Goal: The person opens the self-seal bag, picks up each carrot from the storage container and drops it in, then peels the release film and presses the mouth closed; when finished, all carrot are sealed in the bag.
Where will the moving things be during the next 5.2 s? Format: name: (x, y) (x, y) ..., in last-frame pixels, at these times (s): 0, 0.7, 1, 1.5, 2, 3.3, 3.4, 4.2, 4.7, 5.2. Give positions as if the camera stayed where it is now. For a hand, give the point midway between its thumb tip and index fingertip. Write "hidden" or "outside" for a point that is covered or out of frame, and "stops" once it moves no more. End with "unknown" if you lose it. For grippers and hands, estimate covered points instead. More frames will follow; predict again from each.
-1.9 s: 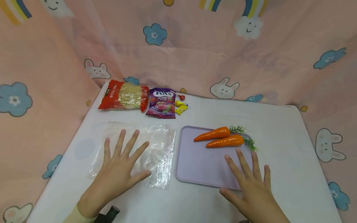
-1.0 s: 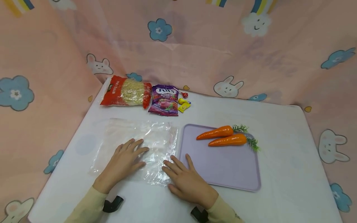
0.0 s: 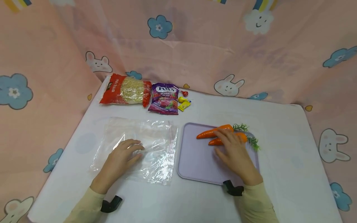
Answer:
orange toy carrot with green leaves: (230, 139) (223, 154) (219, 157) (202, 161) (171, 164) (150, 161) (150, 160) (145, 161) stops
orange toy carrot with green leaves: (213, 133) (213, 133) (213, 133) (213, 133) (213, 133) (213, 133) (213, 133) (213, 133) (214, 136) (205, 140)
right hand: (215, 143) (232, 154) (226, 157) (207, 163) (179, 165) (175, 161) (177, 162) (173, 161) (227, 139) (215, 147)

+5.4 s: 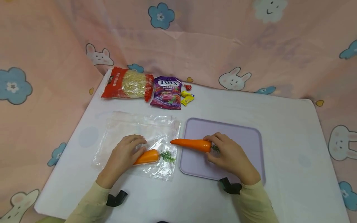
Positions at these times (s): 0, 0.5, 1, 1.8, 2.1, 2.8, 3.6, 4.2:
orange toy carrot with green leaves: (148, 157) (148, 157) (148, 157) (148, 157) (148, 157) (148, 157) (192, 136) (193, 137)
orange toy carrot with green leaves: (195, 145) (166, 142) (166, 144) (148, 135) (153, 138) (153, 138) (168, 140) (184, 140)
clear self-seal plastic bag: (141, 145) (141, 144) (141, 144) (141, 144) (141, 144) (145, 143) (180, 134) (186, 132)
left hand: (147, 148) (146, 147) (147, 147) (146, 146) (153, 134) (165, 131) (159, 124) (146, 121)
right hand: (207, 148) (180, 144) (192, 147) (182, 138) (205, 143) (220, 160) (194, 146) (219, 139)

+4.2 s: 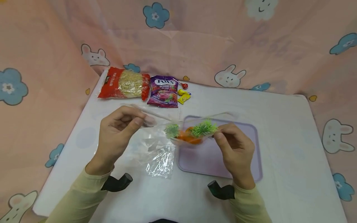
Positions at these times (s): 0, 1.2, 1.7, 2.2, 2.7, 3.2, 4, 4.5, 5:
orange toy carrot with green leaves: (191, 134) (190, 147) (190, 146) (191, 147) (187, 153) hidden hidden (180, 156) (183, 156)
orange toy carrot with green leaves: (182, 137) (181, 155) (181, 154) hidden hidden hidden hidden hidden hidden
clear self-seal plastic bag: (183, 128) (187, 134) (186, 133) (186, 138) (184, 139) (176, 145) (173, 152) (176, 155) (176, 152)
left hand: (143, 118) (156, 121) (158, 121) (146, 126) (159, 126) (165, 124) (170, 131) (176, 136) (176, 139)
right hand: (216, 134) (225, 129) (225, 130) (230, 140) (220, 127) (180, 143) (170, 127) (178, 132) (181, 133)

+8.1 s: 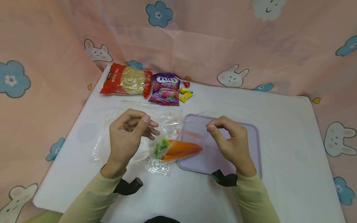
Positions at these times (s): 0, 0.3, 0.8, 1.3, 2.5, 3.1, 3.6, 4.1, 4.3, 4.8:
orange toy carrot with green leaves: (182, 147) (182, 147) (180, 148) (178, 146) (176, 143) (175, 133) (184, 153) (184, 147) (184, 145) (183, 142)
orange toy carrot with green leaves: (176, 157) (176, 156) (175, 157) (172, 154) (171, 149) (169, 140) (178, 161) (179, 155) stops
left hand: (149, 119) (150, 119) (162, 121) (161, 117) (136, 104) (141, 114) (142, 126) (144, 116) (154, 116) (154, 109)
right hand: (208, 129) (208, 129) (204, 131) (204, 138) (209, 123) (216, 122) (219, 126) (219, 123) (220, 121) (220, 119)

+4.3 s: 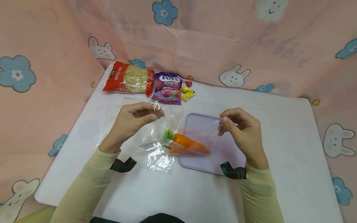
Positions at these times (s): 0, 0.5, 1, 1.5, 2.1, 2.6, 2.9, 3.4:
orange toy carrot with green leaves: (187, 142) (186, 140) (187, 140) (186, 138) (186, 138) (188, 138) (189, 139) (173, 153)
orange toy carrot with green leaves: (183, 151) (182, 149) (181, 148) (181, 147) (180, 146) (181, 147) (184, 146) (165, 163)
clear self-seal plastic bag: (185, 132) (183, 130) (183, 130) (183, 130) (183, 130) (183, 134) (182, 136) (175, 147)
left hand: (158, 113) (158, 107) (158, 109) (162, 109) (162, 109) (170, 120) (175, 124) (166, 127)
right hand: (223, 119) (223, 117) (225, 121) (223, 124) (224, 119) (195, 131) (194, 135) (204, 139)

